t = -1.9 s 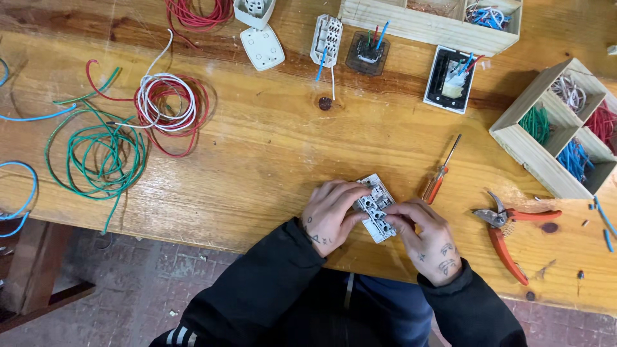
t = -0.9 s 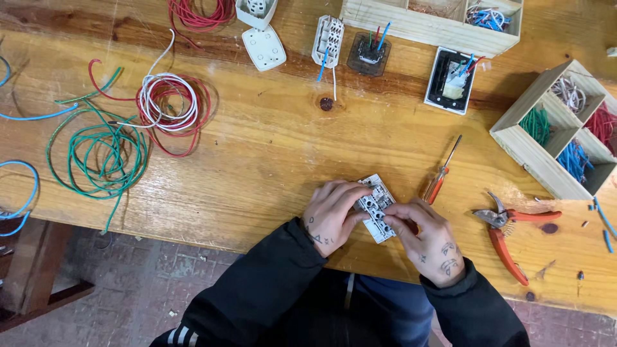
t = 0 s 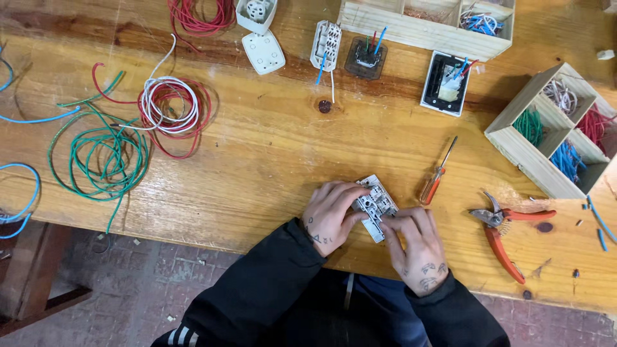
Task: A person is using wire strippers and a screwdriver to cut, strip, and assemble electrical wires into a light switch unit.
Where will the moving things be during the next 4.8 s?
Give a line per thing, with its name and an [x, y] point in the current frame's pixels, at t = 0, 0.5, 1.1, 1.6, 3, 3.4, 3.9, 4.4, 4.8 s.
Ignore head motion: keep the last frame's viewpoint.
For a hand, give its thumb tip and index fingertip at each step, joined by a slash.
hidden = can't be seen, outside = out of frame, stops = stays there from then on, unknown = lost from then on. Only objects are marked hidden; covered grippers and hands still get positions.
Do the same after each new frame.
left hand: [368, 212]/[368, 190] [369, 213]/[367, 190] [370, 215]/[368, 193] [369, 215]/[368, 191] [365, 204]/[377, 204] [361, 206]/[368, 195] [356, 204]/[360, 180] [374, 217]/[369, 199] [373, 215]/[366, 204]
right hand: [383, 224]/[384, 220] [382, 220]/[384, 217] [387, 218]/[391, 227] [386, 227]/[388, 210] [380, 220]/[377, 212] [382, 222]/[380, 209] [370, 216]/[375, 199] [380, 209]/[374, 199] [383, 209]/[372, 203]

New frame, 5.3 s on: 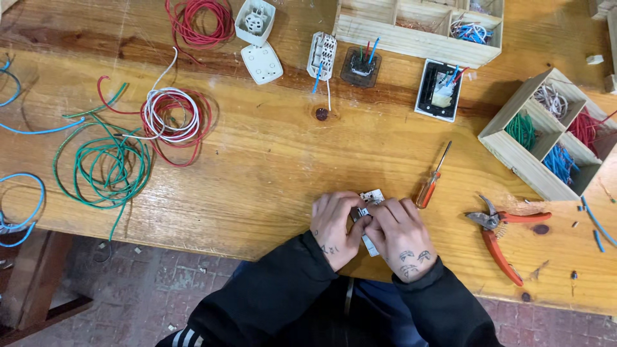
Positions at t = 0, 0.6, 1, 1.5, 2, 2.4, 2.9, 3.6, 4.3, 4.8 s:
white light switch unit: [367, 216] [370, 222] [375, 223] [359, 209] [359, 196] [361, 201] [361, 197] [363, 195] [362, 193] [358, 189]
orange-handled screwdriver: [434, 176] [434, 176] [434, 176] [434, 176] [434, 176] [434, 165] [422, 231] [398, 226] [393, 213] [396, 215]
left hand: [368, 218]/[363, 208] [370, 217]/[364, 206] [367, 215]/[362, 204] [355, 232]/[342, 198] [361, 220]/[343, 183] [358, 214]/[346, 190] [360, 213]/[345, 187] [365, 215]/[347, 188] [365, 211]/[344, 186] [362, 209]/[341, 181]
right hand: [375, 215]/[367, 212] [373, 215]/[366, 206] [417, 225]/[405, 211] [376, 249]/[373, 227] [444, 231]/[454, 214] [421, 201]/[424, 180] [431, 257]/[442, 247] [408, 254]/[410, 242] [403, 249]/[402, 245] [412, 238]/[417, 234]

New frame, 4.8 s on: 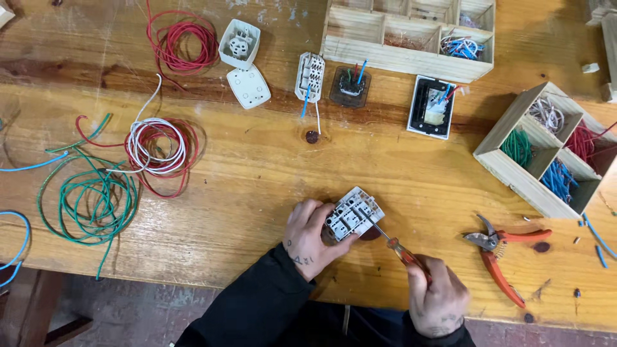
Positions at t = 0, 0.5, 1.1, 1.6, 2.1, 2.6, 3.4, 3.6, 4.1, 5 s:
orange-handled screwdriver: [391, 243] [391, 238] [401, 257] [377, 254] [383, 253] [380, 254] [380, 253] [382, 250] [383, 247] [380, 245]
right hand: [410, 264]/[415, 259] [407, 268]/[422, 250] [413, 285]/[424, 269] [391, 283]/[394, 272] [395, 282]/[397, 269] [388, 281]/[401, 267] [392, 279]/[404, 262] [400, 277]/[405, 262] stops

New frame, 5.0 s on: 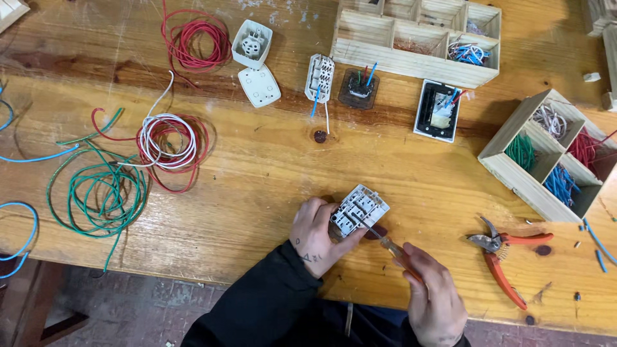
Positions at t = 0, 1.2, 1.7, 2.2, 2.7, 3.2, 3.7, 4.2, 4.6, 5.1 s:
orange-handled screwdriver: [387, 244] [388, 243] [389, 243] [389, 241] [387, 271] [376, 267] [379, 261] [381, 255] stops
right hand: [409, 275]/[410, 260] [417, 262]/[408, 256] [415, 269]/[414, 257] [422, 258]/[411, 259] [397, 295]/[406, 278] [382, 288]/[386, 274] [388, 281]/[402, 271] [404, 283]/[404, 270] [394, 288]/[411, 264] [411, 290]/[412, 261]

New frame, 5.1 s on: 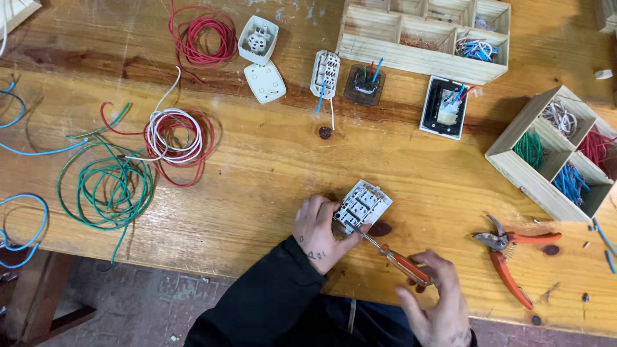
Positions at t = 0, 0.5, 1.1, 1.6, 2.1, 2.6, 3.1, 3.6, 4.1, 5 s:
right hand: [414, 286]/[416, 257] [417, 287]/[418, 266] [407, 296]/[415, 254] [423, 282]/[416, 270] [425, 277]/[414, 273] [422, 278]/[418, 277] [416, 274]/[424, 268] [415, 278]/[418, 265] [417, 274]/[420, 263] [403, 284]/[420, 250]

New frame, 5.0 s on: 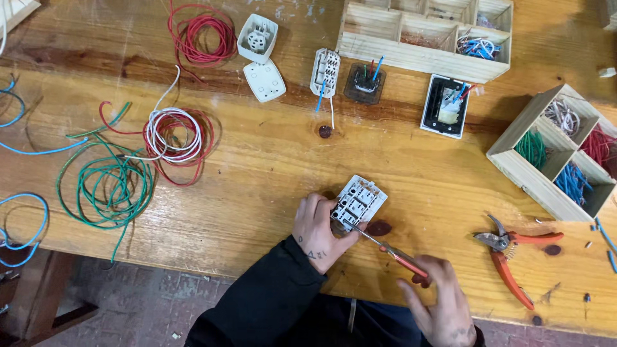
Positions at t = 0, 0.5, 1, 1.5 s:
orange-handled screwdriver: [386, 250] [386, 247] [381, 256] [548, 244]
left hand: [361, 225]/[335, 204] [361, 225]/[337, 203] [360, 224]/[337, 200] [362, 229]/[346, 196]
right hand: [403, 285]/[421, 251] [415, 283]/[416, 250] [423, 280]/[413, 290] [573, 271]/[580, 263]

